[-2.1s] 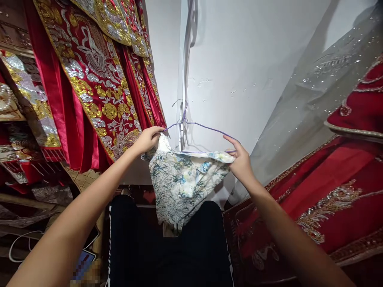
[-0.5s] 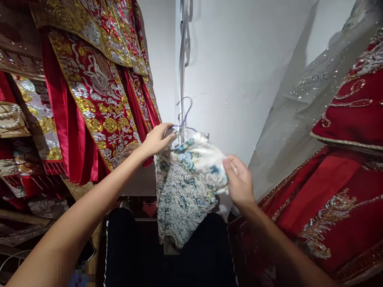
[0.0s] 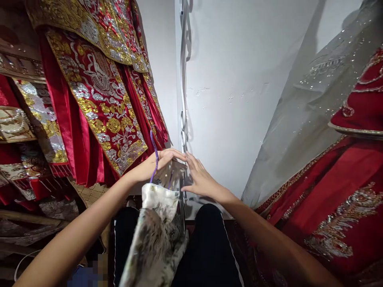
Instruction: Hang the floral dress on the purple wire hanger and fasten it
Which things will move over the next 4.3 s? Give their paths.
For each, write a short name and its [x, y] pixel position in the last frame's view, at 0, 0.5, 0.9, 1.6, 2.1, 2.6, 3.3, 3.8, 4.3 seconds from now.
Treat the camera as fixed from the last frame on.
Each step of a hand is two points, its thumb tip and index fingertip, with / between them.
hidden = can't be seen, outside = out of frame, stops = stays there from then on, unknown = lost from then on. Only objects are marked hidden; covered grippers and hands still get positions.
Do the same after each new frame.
white and blue floral dress: [157, 235] [166, 183] [183, 185] [180, 183] [180, 183] [183, 179] [177, 183] [185, 187] [184, 208]
purple wire hanger: hidden [168, 137] [181, 148] stops
left hand: [177, 153]/[189, 162] [157, 164]/[160, 161] [176, 193]/[170, 182] [180, 201]/[176, 191] [185, 206]/[182, 197] [189, 205]/[189, 211] [168, 139]/[171, 140] [156, 188]/[157, 186] [184, 182]/[187, 181]
right hand: [181, 187]/[181, 158] [193, 145]/[193, 126] [193, 173]/[192, 151] [191, 204]/[195, 212] [189, 205]/[190, 214] [186, 152]/[185, 160] [185, 158]/[184, 165] [190, 186]/[190, 197] [184, 188]/[174, 185]

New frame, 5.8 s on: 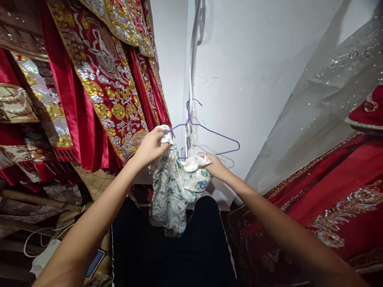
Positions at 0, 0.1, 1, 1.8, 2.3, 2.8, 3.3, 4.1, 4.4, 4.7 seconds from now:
white and blue floral dress: [175, 183] [177, 183] [186, 175] [191, 197] [156, 210] [188, 171] [181, 174] [185, 172] [183, 171] [186, 171]
purple wire hanger: [191, 139] [194, 138] [185, 127] [179, 146] [189, 159] [192, 130] [193, 133] stops
left hand: [166, 144]/[164, 144] [168, 139]/[171, 132] [161, 132]/[158, 131] [186, 136]/[185, 138] [211, 142]/[209, 123] unknown
right hand: [199, 163]/[196, 162] [204, 165]/[200, 150] unknown

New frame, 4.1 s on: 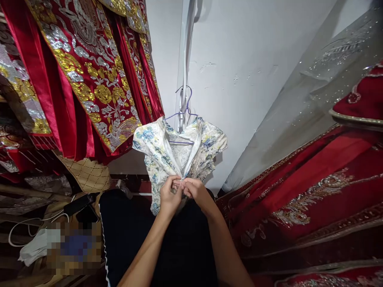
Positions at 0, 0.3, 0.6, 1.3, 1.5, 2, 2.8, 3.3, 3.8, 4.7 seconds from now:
white and blue floral dress: [177, 162] [175, 160] [178, 160] [176, 159] [177, 159] [179, 161] [175, 158] [188, 168] [170, 189] [177, 162]
left hand: [183, 185]/[181, 180] [179, 187]/[179, 186] [180, 195]/[183, 198] [180, 195]/[184, 199] [182, 195]/[185, 199] [183, 156]/[184, 148] [139, 114]/[141, 118] [168, 164]/[163, 165] [185, 151]/[188, 151] [145, 140]/[147, 143]
right hand: [183, 183]/[184, 190] [184, 145]/[183, 151] [207, 116]/[202, 124] [186, 142]/[187, 141] [189, 137]/[189, 137] [193, 126]/[192, 124] [178, 166]/[181, 168] [181, 188]/[182, 188] [182, 177]/[171, 169] [201, 138]/[204, 140]

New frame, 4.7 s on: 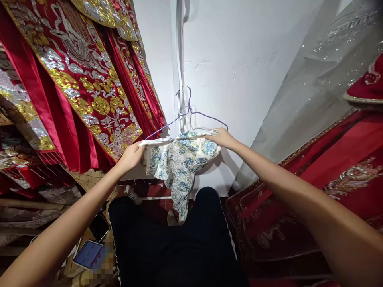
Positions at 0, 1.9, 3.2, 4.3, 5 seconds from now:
white and blue floral dress: [181, 165] [183, 187] [183, 161] [176, 164] [179, 164]
purple wire hanger: [189, 126] [169, 138] [181, 110] [174, 129] [174, 129]
left hand: [146, 146]/[149, 149] [180, 130]/[174, 141] [157, 159]/[155, 151] [176, 181]/[175, 175] [188, 190]/[186, 186]
right hand: [203, 138]/[207, 140] [211, 241]/[182, 189] [204, 122]/[208, 102] [189, 185]/[190, 188] [186, 190]/[186, 196]

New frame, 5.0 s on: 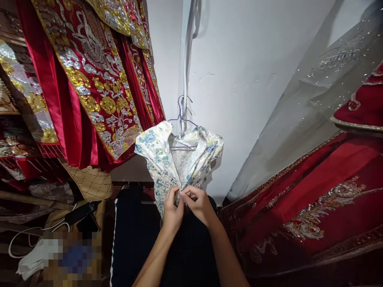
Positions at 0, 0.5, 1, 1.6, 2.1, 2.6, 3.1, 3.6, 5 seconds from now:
white and blue floral dress: [177, 167] [174, 164] [176, 170] [172, 166] [186, 169] [176, 194] [174, 185] [179, 171] [180, 171]
purple wire hanger: [181, 134] [181, 134] [181, 134] [181, 134] [181, 134] [181, 134] [181, 134] [181, 134] [177, 124]
left hand: [183, 194]/[182, 190] [183, 199]/[178, 204] [178, 138]/[180, 131] [137, 121]/[138, 126] [156, 170]/[156, 171] [182, 156]/[183, 158] [154, 182]/[143, 181] [152, 141]/[157, 139] [159, 127]/[152, 134]
right hand: [181, 194]/[181, 199] [187, 135]/[190, 140] [188, 135]/[189, 138] [177, 164]/[178, 167] [184, 175]/[186, 176] [180, 175]/[177, 173] [190, 147]/[186, 140] [195, 148]/[193, 146] unknown

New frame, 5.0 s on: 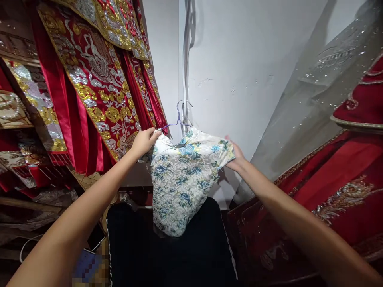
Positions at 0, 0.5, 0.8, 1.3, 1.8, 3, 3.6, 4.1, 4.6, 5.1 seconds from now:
white and blue floral dress: [183, 175] [182, 190] [153, 217] [162, 183] [179, 163] [176, 180] [173, 167] [180, 168] [180, 163] [188, 168]
purple wire hanger: [178, 129] [157, 142] [158, 157] [177, 148] [192, 128] [185, 133] stops
left hand: [161, 133]/[155, 140] [162, 131]/[159, 135] [178, 132]/[180, 132] [184, 134]/[179, 123] unknown

